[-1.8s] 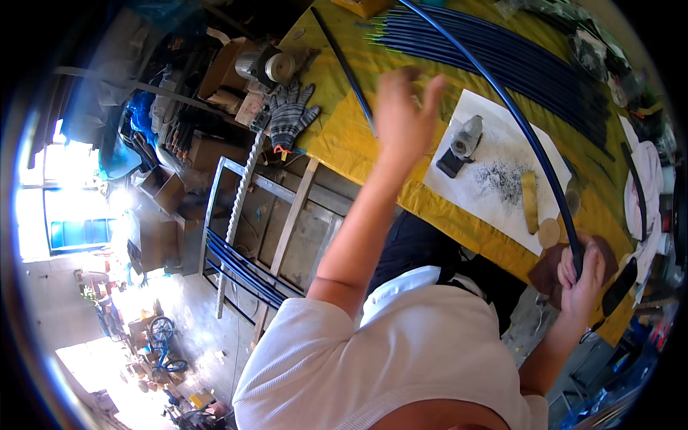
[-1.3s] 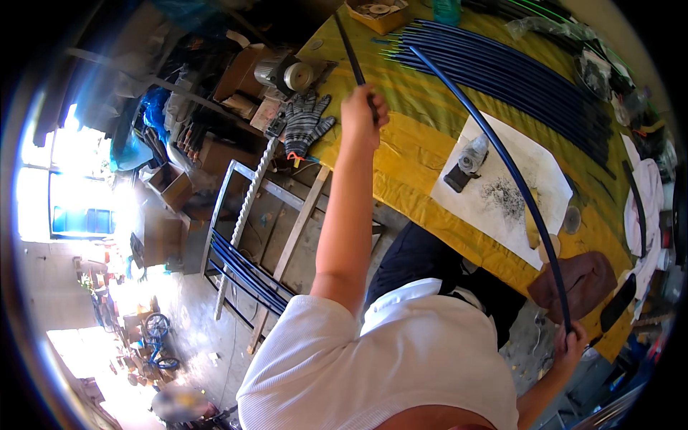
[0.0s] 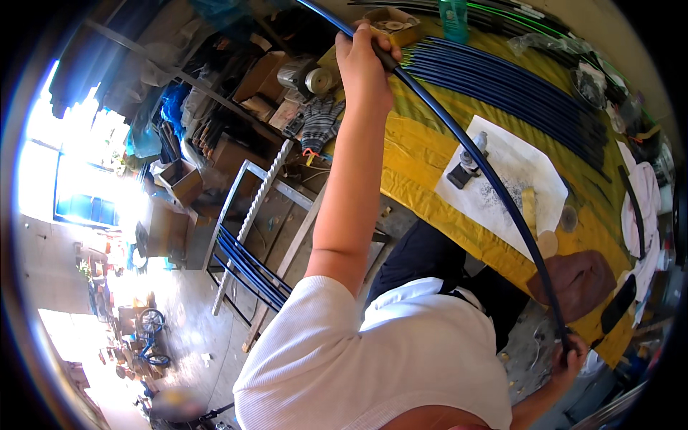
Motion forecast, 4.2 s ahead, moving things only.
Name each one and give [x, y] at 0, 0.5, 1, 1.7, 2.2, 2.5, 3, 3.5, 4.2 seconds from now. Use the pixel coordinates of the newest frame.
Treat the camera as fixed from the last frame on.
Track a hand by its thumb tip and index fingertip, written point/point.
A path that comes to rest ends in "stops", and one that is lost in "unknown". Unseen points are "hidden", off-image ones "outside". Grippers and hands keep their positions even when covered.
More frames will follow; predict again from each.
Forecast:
glossy blue rod section: [489, 172] [524, 266] [488, 192] [422, 102] [447, 87] [435, 101] [442, 113] [405, 114] [410, 75]
dark blue outer rod tube: [349, 32] [528, 133] [570, 240] [537, 248] [515, 243] [534, 263] [542, 272] [541, 283] [575, 208]
left hand: [364, 28]/[371, 25] [538, 172]/[535, 171] [447, 154]/[448, 141] [415, 79]/[425, 94] [443, 77]/[464, 98] [419, 88]/[446, 104] [415, 89]/[432, 88] [375, 77]/[391, 85] [554, 170]/[588, 194]
right hand: [572, 354]/[571, 334] [534, 293]/[552, 266] [633, 322]/[649, 316] [556, 309]/[569, 312] [519, 324]/[529, 328] [553, 325]/[567, 322] [570, 332]/[580, 331] [583, 351]/[590, 349] [609, 273]/[621, 271]

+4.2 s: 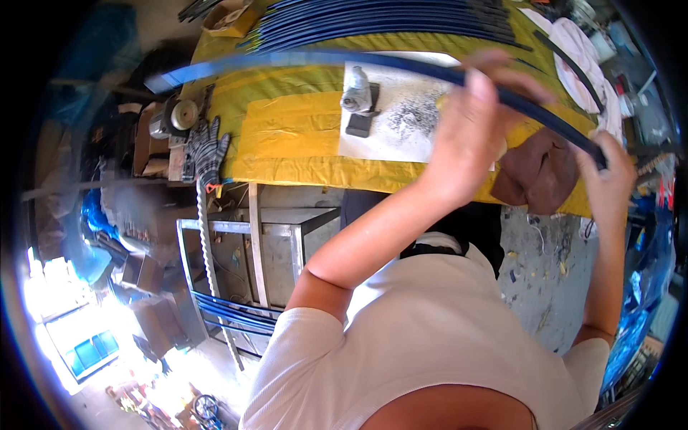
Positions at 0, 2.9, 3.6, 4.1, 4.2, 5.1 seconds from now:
glossy blue rod section: [231, 63] [536, 213] hidden hidden hidden hidden
dark blue outer rod tube: [505, 97] [611, 146] [215, 15] [180, 49] [169, 55] [137, 79]
thin blue rod with green tip: hidden hidden [441, 17] [431, 18] [432, 19] [404, 118]
left hand: [449, 65]/[514, 73] [535, 214]/[515, 248] [310, 140]/[324, 136] [259, 120]/[276, 116] [244, 108]/[261, 110] [160, 57]/[171, 61]

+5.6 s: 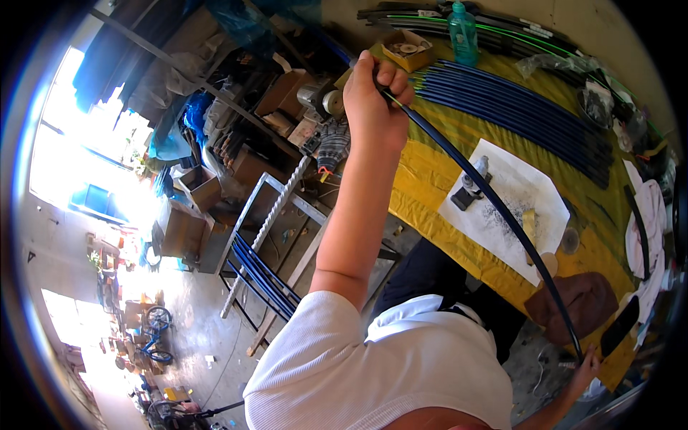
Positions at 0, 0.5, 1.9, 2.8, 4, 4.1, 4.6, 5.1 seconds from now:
dark blue outer rod tube: [344, 55] [346, 63] [254, 291] hidden hidden hidden hidden hidden
dark blue outer rod tube: hidden hidden hidden hidden [513, 125] [506, 111] [427, 84] [374, 120]
glossy blue rod section: hidden hidden hidden hidden hidden hidden [563, 221] [625, 168]
left hand: [365, 53]/[376, 63] [365, 61]/[379, 77] [294, 313]/[296, 317] [290, 281]/[283, 278] [354, 199]/[357, 188] [385, 202]/[390, 187] [401, 52]/[418, 51] [379, 100]/[371, 107]
right hand: [595, 345]/[584, 366] [592, 343]/[585, 361] [383, 250]/[386, 260] [526, 217]/[528, 216] [593, 189]/[600, 186] [586, 202]/[594, 199] [616, 285]/[610, 289] [622, 351]/[615, 349]

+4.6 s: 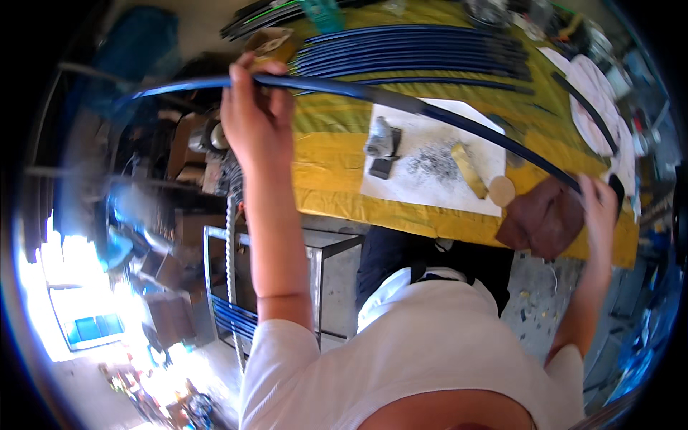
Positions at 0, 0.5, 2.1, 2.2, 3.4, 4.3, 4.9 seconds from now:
dark blue outer rod tube: [279, 81] [266, 131] [281, 125] stops
glossy blue rod section: [500, 140] [548, 59] [219, 174] [224, 179] [321, 148] [339, 134] [347, 133]
thin blue rod with green tip: hidden hidden [466, 115] [465, 115] hidden [440, 87] [440, 87]
left hand: [233, 67]/[253, 54] [262, 111]/[259, 121] [169, 173]/[174, 166] [173, 175]/[178, 167] [303, 140]/[313, 141] [297, 127]/[300, 125] [284, 166]/[288, 162]
right hand: [587, 181]/[582, 186] [623, 236]/[614, 236] [587, 153]/[590, 154] [583, 147]/[587, 148] [440, 176]/[438, 164] [535, 158]/[533, 151] [485, 177]/[492, 171]

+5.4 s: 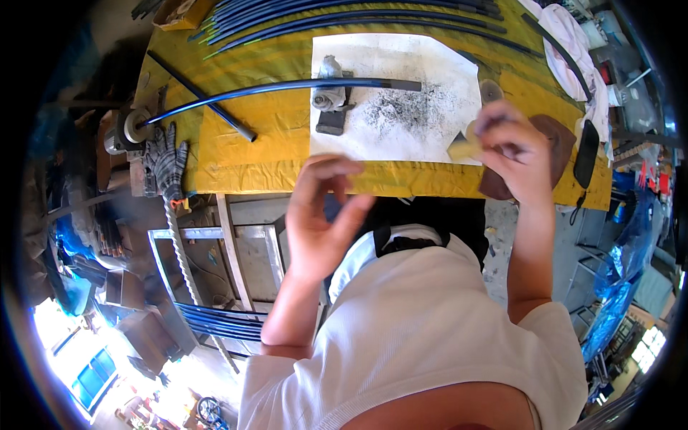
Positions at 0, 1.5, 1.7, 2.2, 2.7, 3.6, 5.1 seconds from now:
yellow sandpaper strip: [467, 147] [412, 99] [411, 100] [404, 93] [403, 91] [425, 92] [401, 82]
left hand: [367, 193]/[351, 167] [420, 108]/[432, 126] [418, 108]/[430, 123] [410, 102]/[426, 120] [408, 102]/[424, 117] [431, 99]/[447, 118] [406, 94]/[424, 108]
right hand: [474, 150]/[476, 142] [415, 100]/[416, 81] [413, 97]/[416, 81] [409, 91]/[408, 74] [405, 92]/[403, 72] [429, 92]/[430, 72] [404, 84]/[401, 64]

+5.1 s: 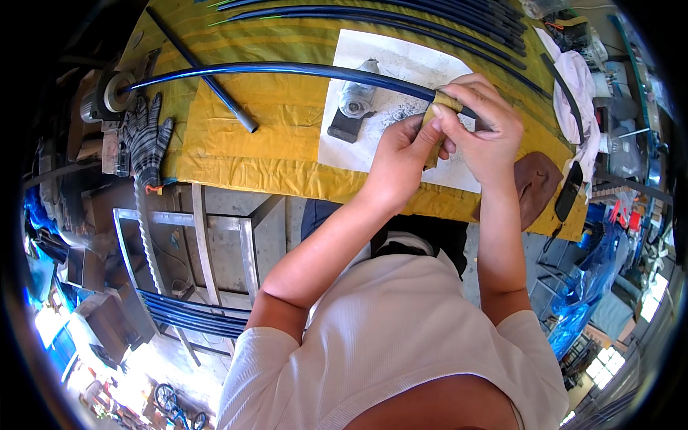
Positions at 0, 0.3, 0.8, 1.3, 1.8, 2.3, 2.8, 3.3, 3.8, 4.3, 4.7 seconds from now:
yellow sandpaper strip: [441, 109] [445, 111] [461, 117] [467, 121] [442, 110] [439, 107] [462, 116] [463, 117] [439, 106] [439, 107] [453, 113]
left hand: [440, 119]/[451, 136] [445, 122]/[454, 139] [461, 127]/[469, 148] [466, 130]/[473, 150] [442, 121]/[453, 141] [438, 118]/[449, 133] [462, 126]/[469, 144] [462, 128]/[468, 146] [436, 116]/[448, 135] [438, 116]/[449, 135] [452, 122]/[460, 142]
right hand: [440, 109]/[444, 89] [447, 111]/[449, 93] [460, 118]/[467, 99] [465, 122]/[472, 102] [443, 112]/[448, 92] [436, 107]/[443, 86] [459, 118]/[468, 99] [463, 118]/[468, 97] [437, 108]/[442, 88] [436, 109]/[443, 88] [452, 114]/[457, 95]

